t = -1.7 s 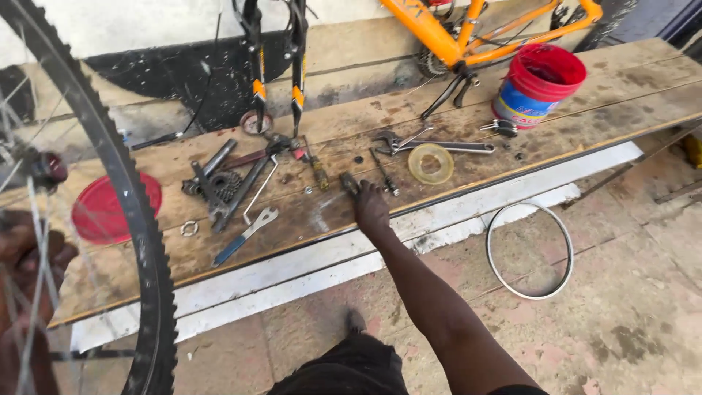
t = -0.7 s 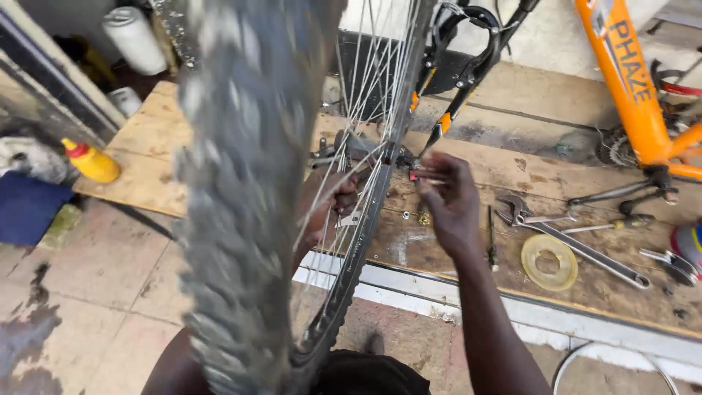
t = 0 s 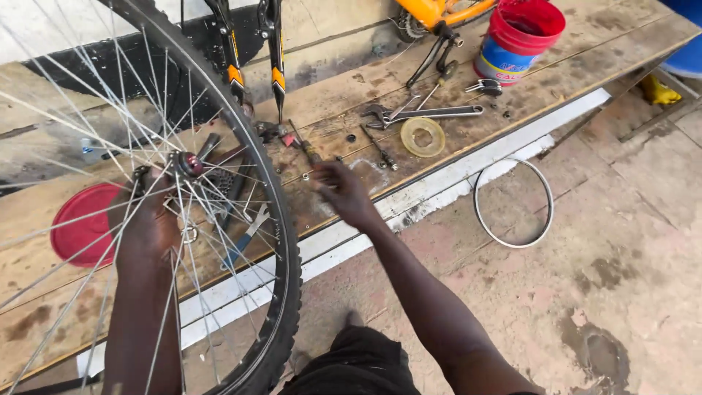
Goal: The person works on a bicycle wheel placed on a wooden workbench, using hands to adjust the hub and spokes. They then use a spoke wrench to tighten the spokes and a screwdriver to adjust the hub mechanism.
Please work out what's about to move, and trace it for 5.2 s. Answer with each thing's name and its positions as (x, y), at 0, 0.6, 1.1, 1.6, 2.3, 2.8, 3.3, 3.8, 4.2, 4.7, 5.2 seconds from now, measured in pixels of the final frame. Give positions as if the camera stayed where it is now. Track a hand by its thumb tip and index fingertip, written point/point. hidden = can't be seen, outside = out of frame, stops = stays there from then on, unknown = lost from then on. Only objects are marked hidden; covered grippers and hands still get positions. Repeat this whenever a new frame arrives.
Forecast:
bicycle wheel with knobby black tire: (170, 172) (199, 169) (217, 156) (201, 144) (216, 133) (189, 128) (220, 212) (461, 372) (448, 349) (455, 359) (434, 367)
metal wheel axle with cone nut: (378, 146) (379, 147) (376, 151) (379, 115) outside (312, 37) (372, 131) (411, 150) (419, 146) (420, 132) (424, 136)
left hand: (160, 171)/(158, 173) (191, 178)/(189, 166) (208, 170)/(213, 165) (230, 106)/(242, 115) outside outside (359, 293)/(357, 279) (593, 332)/(493, 263) (574, 292)/(501, 263) (556, 290)/(488, 314) (592, 310)/(480, 302)
right hand: (315, 186)/(314, 170) (392, 167)/(400, 163) (387, 172)/(397, 168) (401, 139)/(396, 147) (360, 50)/(361, 57) (342, 125)/(344, 127) (403, 220)/(413, 223) (492, 291)/(485, 279) (502, 287)/(499, 278) (500, 275)/(502, 275) (506, 295)/(501, 304)

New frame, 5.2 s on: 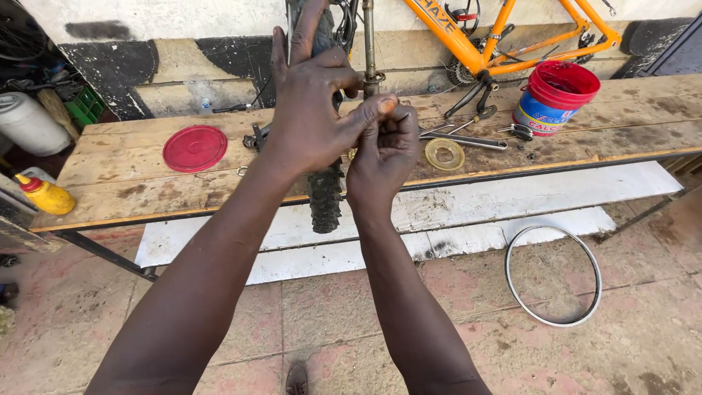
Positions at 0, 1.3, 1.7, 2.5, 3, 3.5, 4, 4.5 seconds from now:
bicycle wheel with knobby black tire: (319, 118) (315, 115) (313, 116) (320, 108) (320, 108) (326, 106) (324, 108) (320, 103)
metal wheel axle with cone nut: (370, 49) (369, 43) (393, 48) (354, 40) (357, 37) (354, 38) (356, 40) (380, 28)
left hand: (395, 97)/(359, 110) (367, 83)/(350, 105) (378, 84)/(357, 97) (369, 76)/(379, 84) (364, 79)/(367, 87) (368, 82)/(364, 91) (369, 86)/(372, 92) (361, 87)/(372, 77)
right hand: (374, 112)/(372, 120) (369, 105)/(368, 113) (391, 99)/(390, 105) (371, 108)/(374, 114) (372, 106)/(374, 111) (371, 106)/(373, 109) (367, 106)/(366, 110) (377, 100)/(367, 104)

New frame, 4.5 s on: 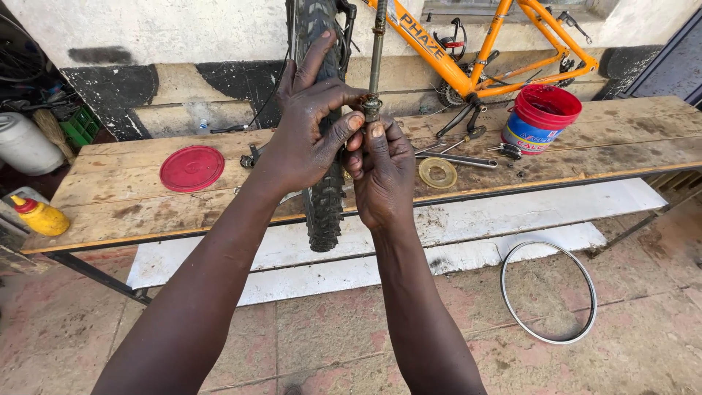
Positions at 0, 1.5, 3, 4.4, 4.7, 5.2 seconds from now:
bicycle wheel with knobby black tire: (320, 129) (329, 122) (326, 121) (307, 121) (304, 117) (303, 113)
metal wheel axle with cone nut: (376, 60) (380, 54) (365, 50) (329, 53) (322, 48) (333, 43)
left hand: (360, 115)/(369, 105) (358, 96)/(362, 144) (365, 94)/(380, 104) (335, 105)/(366, 95) (328, 100)/(360, 94) (329, 89)/(359, 101)
right hand: (374, 126)/(365, 130) (378, 123)/(365, 126) (370, 117)/(356, 132) (340, 123)/(347, 124) (333, 120)/(336, 117) (337, 116)/(331, 108)

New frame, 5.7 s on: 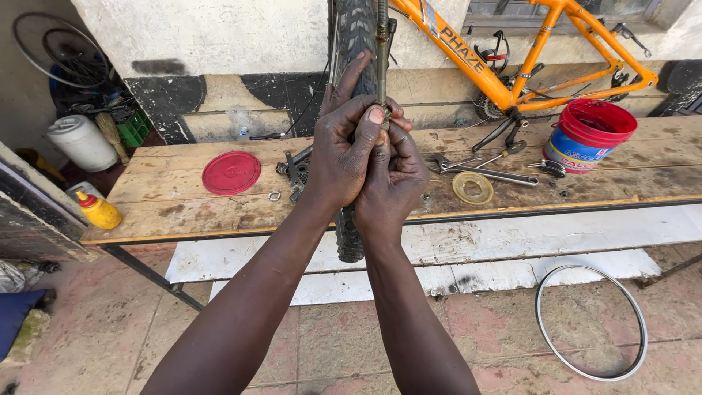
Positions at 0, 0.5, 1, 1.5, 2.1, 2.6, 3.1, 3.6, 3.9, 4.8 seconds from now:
bicycle wheel with knobby black tire: (350, 127) (349, 125) (348, 127) (347, 128) (308, 124) (307, 119) (306, 119) (307, 118) (306, 117) (324, 125)
metal wheel axle with cone nut: (382, 64) (377, 65) (361, 71) (374, 71) (401, 158) (355, 135) (351, 133) (345, 130) (344, 132) (411, 153)
left hand: (380, 110)/(405, 124) (369, 109)/(374, 86) (356, 110)/(365, 94) (320, 94)/(330, 100) (286, 126)/(252, 104) (237, 148)/(205, 121) (230, 153)/(202, 124) (246, 163)/(215, 142) (250, 161)/(218, 137) (276, 160)/(242, 130)
right hand: (380, 132)/(374, 118) (382, 136)/(388, 135) (380, 139)/(386, 133) (379, 133)/(380, 131) (425, 171)/(423, 167) (388, 139)/(384, 135) (385, 135)/(380, 130) (366, 127)/(361, 125) (366, 130)/(361, 128) (452, 162)/(444, 159)

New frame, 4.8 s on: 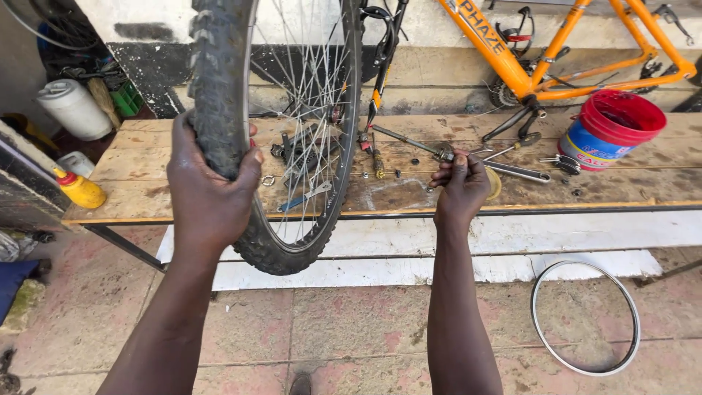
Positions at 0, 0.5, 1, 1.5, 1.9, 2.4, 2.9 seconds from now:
bicycle wheel with knobby black tire: (316, 113) (296, 120) (295, 132) (268, 192) (263, 136) (306, 166) (277, 140)
metal wheel axle with cone nut: (417, 144) (424, 168) (435, 178) (498, 219) (543, 255) (489, 253) (422, 226)
left hand: (257, 152)/(217, 115) (161, 172)/(125, 138) (174, 213)/(120, 165) (80, 119)/(94, 106) (248, 93)/(201, 13) (163, 54)/(115, 67) outside
right hand: (463, 157)/(454, 153) (472, 182)/(463, 179) (483, 195)/(475, 190) (550, 244)/(541, 241) (594, 291)/(580, 286) (534, 280)/(528, 274) (469, 247)/(461, 242)

